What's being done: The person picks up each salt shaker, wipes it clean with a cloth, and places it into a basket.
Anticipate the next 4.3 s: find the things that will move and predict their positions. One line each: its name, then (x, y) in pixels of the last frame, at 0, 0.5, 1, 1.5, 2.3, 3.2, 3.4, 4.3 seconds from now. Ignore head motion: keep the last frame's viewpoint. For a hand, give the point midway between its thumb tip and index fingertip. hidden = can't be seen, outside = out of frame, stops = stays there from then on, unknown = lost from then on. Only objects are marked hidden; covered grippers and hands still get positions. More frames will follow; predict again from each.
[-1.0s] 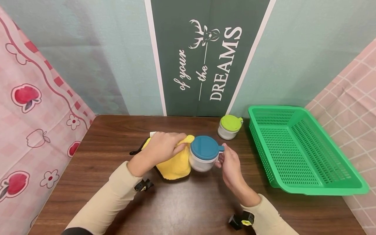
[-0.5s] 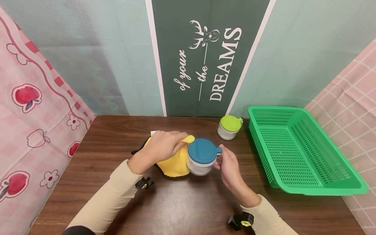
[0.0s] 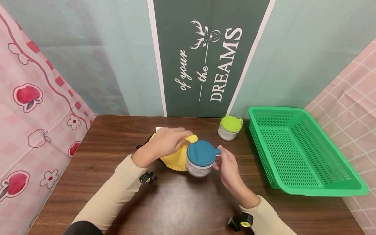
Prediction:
yellow cleaning cloth: (173, 155) (176, 152) (179, 150) (180, 147) (180, 149) (177, 151) (177, 152) (176, 155)
left hand: (194, 140) (201, 142) (207, 142) (209, 143) (208, 142) (200, 141) (199, 140) (194, 142)

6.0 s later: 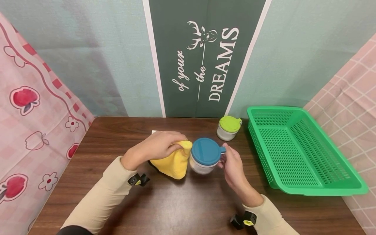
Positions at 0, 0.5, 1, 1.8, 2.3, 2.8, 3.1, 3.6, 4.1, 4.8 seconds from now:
blue-lidded salt shaker: (205, 156) (204, 156) (202, 159) (198, 163) (196, 164) (196, 164) (197, 163) (199, 163) (201, 160) (204, 157)
yellow cleaning cloth: (172, 161) (173, 159) (173, 157) (175, 153) (176, 152) (178, 150) (177, 150) (176, 151) (175, 151) (173, 155)
left hand: (187, 148) (188, 146) (190, 143) (199, 142) (206, 143) (211, 145) (210, 144) (205, 142) (196, 140) (188, 143)
right hand: (229, 151) (228, 152) (225, 152) (220, 155) (218, 156) (216, 154) (218, 155) (221, 154) (224, 153) (228, 151)

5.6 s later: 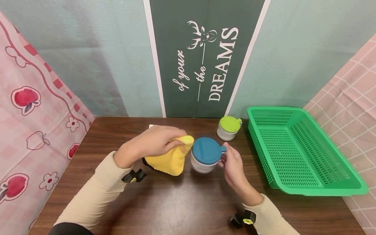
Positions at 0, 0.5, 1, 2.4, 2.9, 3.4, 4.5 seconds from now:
yellow cleaning cloth: (169, 158) (177, 158) (183, 154) (177, 140) (178, 140) (177, 138) (173, 132)
left hand: (186, 146) (201, 148) (211, 146) (211, 155) (211, 150) (208, 142) (201, 132)

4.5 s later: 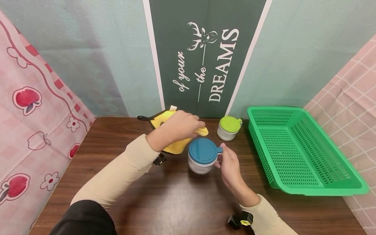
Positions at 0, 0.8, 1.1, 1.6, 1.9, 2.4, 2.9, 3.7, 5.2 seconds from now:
blue-lidded salt shaker: (202, 156) (205, 159) (206, 161) (206, 170) (205, 170) (204, 166) (203, 163) (201, 161) (204, 158)
yellow cleaning cloth: (174, 134) (172, 140) (177, 148) (187, 151) (187, 151) (186, 152) (184, 150) (181, 138) (175, 133)
left hand: (202, 133) (203, 141) (210, 151) (219, 161) (220, 158) (217, 154) (215, 146) (209, 133) (204, 133)

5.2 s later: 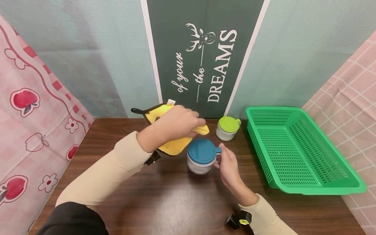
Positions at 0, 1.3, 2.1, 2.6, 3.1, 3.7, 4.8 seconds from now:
blue-lidded salt shaker: (201, 157) (202, 172) (201, 165) (198, 161) (199, 159) (201, 158) (210, 155)
yellow cleaning cloth: (172, 131) (189, 150) (188, 149) (180, 137) (172, 131) (169, 138) (130, 167)
left hand: (201, 131) (221, 158) (219, 147) (207, 134) (195, 127) (190, 130) (146, 153)
right hand: (225, 152) (220, 153) (219, 152) (221, 154) (223, 153) (225, 152) (234, 149)

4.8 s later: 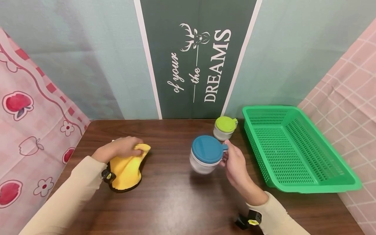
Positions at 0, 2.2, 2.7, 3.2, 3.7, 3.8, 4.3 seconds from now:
blue-lidded salt shaker: (206, 154) hidden hidden (277, 112) (269, 119) (269, 120) (265, 123)
yellow cleaning cloth: (127, 168) (115, 178) stops
left hand: (143, 153) (130, 159) stops

